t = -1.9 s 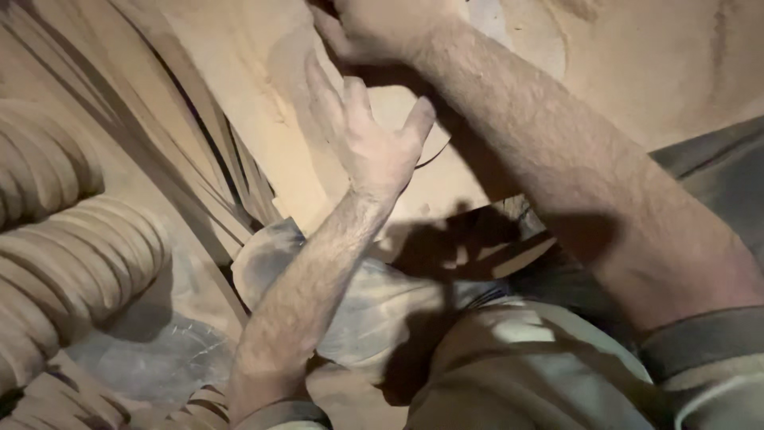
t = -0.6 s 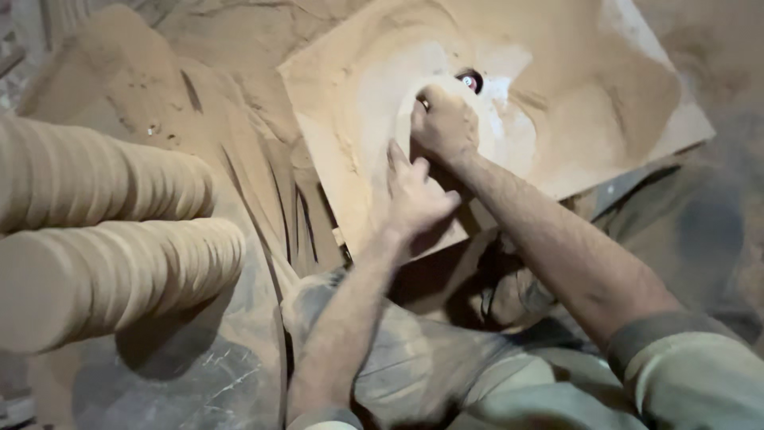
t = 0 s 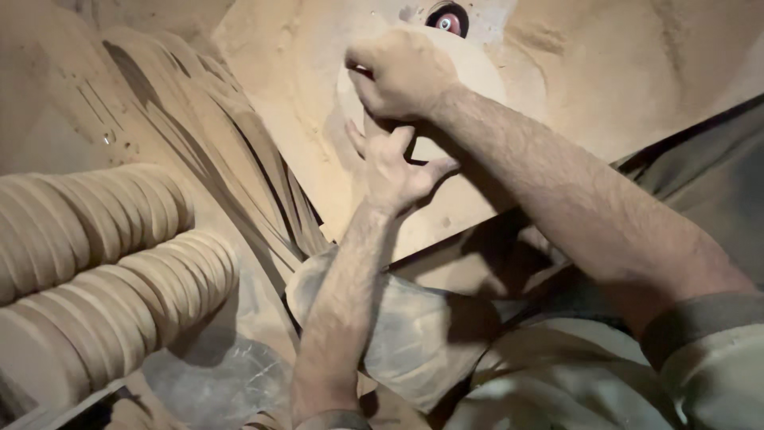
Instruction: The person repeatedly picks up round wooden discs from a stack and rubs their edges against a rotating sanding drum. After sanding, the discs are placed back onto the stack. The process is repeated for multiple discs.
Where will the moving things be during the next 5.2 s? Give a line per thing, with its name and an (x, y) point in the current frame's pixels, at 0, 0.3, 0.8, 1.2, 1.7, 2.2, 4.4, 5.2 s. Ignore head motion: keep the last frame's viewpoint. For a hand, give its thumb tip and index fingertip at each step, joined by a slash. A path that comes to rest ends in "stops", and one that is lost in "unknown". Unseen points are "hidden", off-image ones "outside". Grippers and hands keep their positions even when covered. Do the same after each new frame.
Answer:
oval wooden disc: (427, 98) (408, 93) (395, 103) (384, 102) (391, 91) (392, 72) (404, 131) (395, 136)
left hand: (457, 164)/(430, 135) (440, 146)/(408, 125) (441, 130)/(405, 109) (419, 160)/(378, 104) (409, 152)/(342, 71) (436, 129)/(387, 115) (444, 188)/(386, 139) (405, 208)/(385, 138)
right hand: (356, 71)/(355, 65) (331, 76)/(329, 70) (321, 66)/(317, 63) (352, 75)/(351, 72) (341, 84)/(335, 77) (337, 57)/(334, 51) unknown

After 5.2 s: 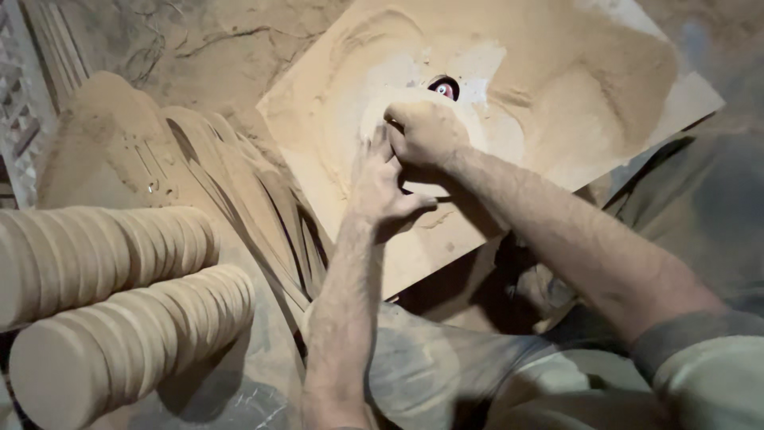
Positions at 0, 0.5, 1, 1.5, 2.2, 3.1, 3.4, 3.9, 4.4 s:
oval wooden disc: (424, 141) (414, 114) (380, 133) (393, 105) (395, 90) (467, 377) outside outside outside
left hand: (430, 205)/(415, 143) (445, 169)/(422, 149) (415, 171)/(393, 146) (381, 129)/(355, 103) (449, 177)/(420, 138) (472, 295)/(469, 273) (454, 291)/(440, 259) (478, 351)/(437, 307) (453, 387)/(427, 340)
right hand: (388, 124)/(390, 121) (370, 113)/(370, 108) (370, 96)/(370, 93) (361, 89)/(361, 83) (350, 67)/(349, 62) (474, 182)/(460, 172) (547, 267)/(523, 230) (541, 286)/(511, 256) (519, 310)/(490, 277)

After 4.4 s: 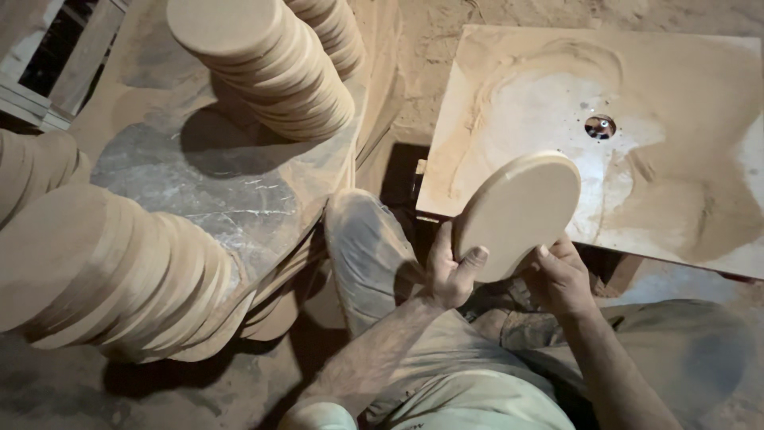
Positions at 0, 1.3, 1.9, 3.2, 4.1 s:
oval wooden disc: (517, 216) (155, 26) hidden hidden hidden
oval wooden disc: (48, 254) (48, 254) (48, 249) (254, 178) (300, 158)
left hand: (483, 247)/(475, 217) (223, 79)/(134, 46) (94, 305)/outside (268, 195)/(247, 164) (242, 184)/(244, 159)
right hand: (543, 248)/(532, 221) (467, 298)/(468, 275) (469, 317)/(472, 296) (487, 340)/(473, 312) (487, 320)/(484, 315)

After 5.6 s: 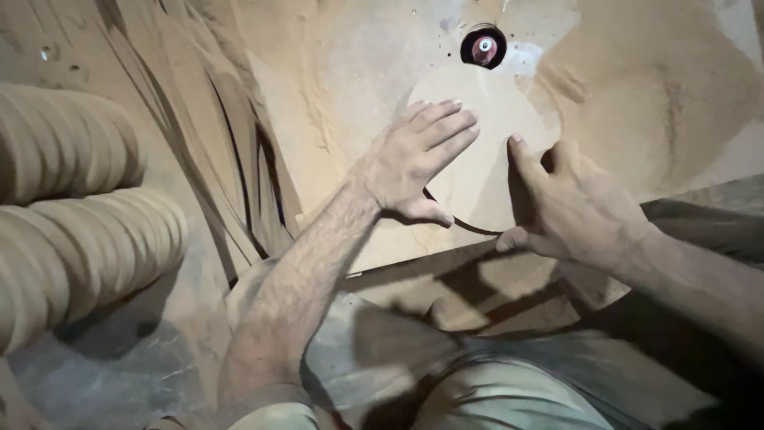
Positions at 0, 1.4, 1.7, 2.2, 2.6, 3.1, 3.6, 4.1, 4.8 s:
oval wooden disc: (477, 148) (469, 143) (462, 135) (463, 126) (462, 130) (468, 142) (462, 133) (467, 135) (470, 141)
left hand: (449, 225)/(470, 129) (442, 216)/(469, 118) (449, 213)/(462, 111) (476, 200)/(455, 101) (487, 200)/(446, 105) (460, 181)/(458, 108) (479, 192)/(445, 113) (492, 192)/(446, 116) (479, 197)/(439, 118)
right hand: (498, 248)/(517, 135) (503, 234)/(510, 130) (522, 227)/(493, 146) (531, 196)/(491, 147) (551, 173)/(494, 146) (475, 160)/(468, 151) (467, 155)/(469, 147) (459, 147)/(453, 125) (454, 157)/(458, 154)

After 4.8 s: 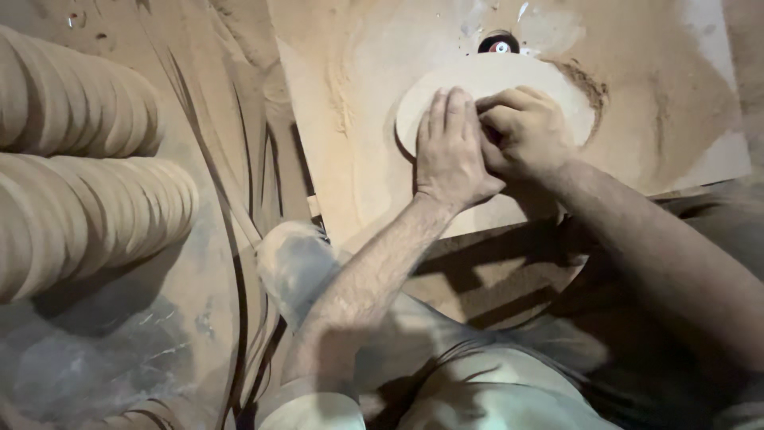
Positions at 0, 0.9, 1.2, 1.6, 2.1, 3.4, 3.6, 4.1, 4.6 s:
oval wooden disc: (493, 113) (481, 108) (466, 109) (466, 101) (461, 91) (459, 98) (459, 97) (477, 79) (482, 58)
left hand: (498, 171)/(464, 93) (475, 172)/(453, 88) (474, 170)/(440, 95) (480, 159)/(455, 91) (472, 143)/(442, 69) (459, 141)/(437, 80) (443, 109)/(447, 46) (471, 105)/(461, 53) (482, 75)/(464, 41)
right hand: (479, 128)/(483, 125) (460, 125)/(475, 123) (460, 116)/(474, 118) (449, 68)/(455, 70) (444, 55)/(447, 48) (463, 48)/(462, 38) (460, 35)/(459, 21) unknown

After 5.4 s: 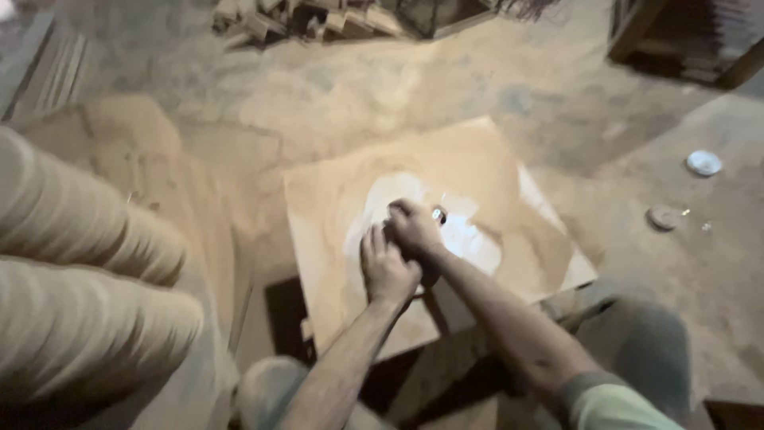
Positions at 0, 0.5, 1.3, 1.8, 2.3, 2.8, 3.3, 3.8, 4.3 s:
oval wooden disc: (400, 245) (408, 251) (406, 228) (397, 223) (399, 237) (400, 250) (390, 223) (397, 220) (408, 223)
left hand: (408, 257)/(392, 233) (409, 299)/(397, 248) (416, 262)/(399, 253) (413, 254)/(396, 252) (417, 278)/(400, 264) (397, 275)/(388, 249) (375, 217)/(362, 205) (380, 241)/(363, 214) (421, 270)/(401, 246)
right hand: (392, 214)/(391, 209) (399, 231)/(398, 230) (376, 198)/(376, 199) (373, 191)/(372, 191) (379, 213)/(376, 212) (391, 232)/(390, 231) (375, 212)/(373, 211) (377, 193)/(376, 191) (378, 190)/(375, 188)

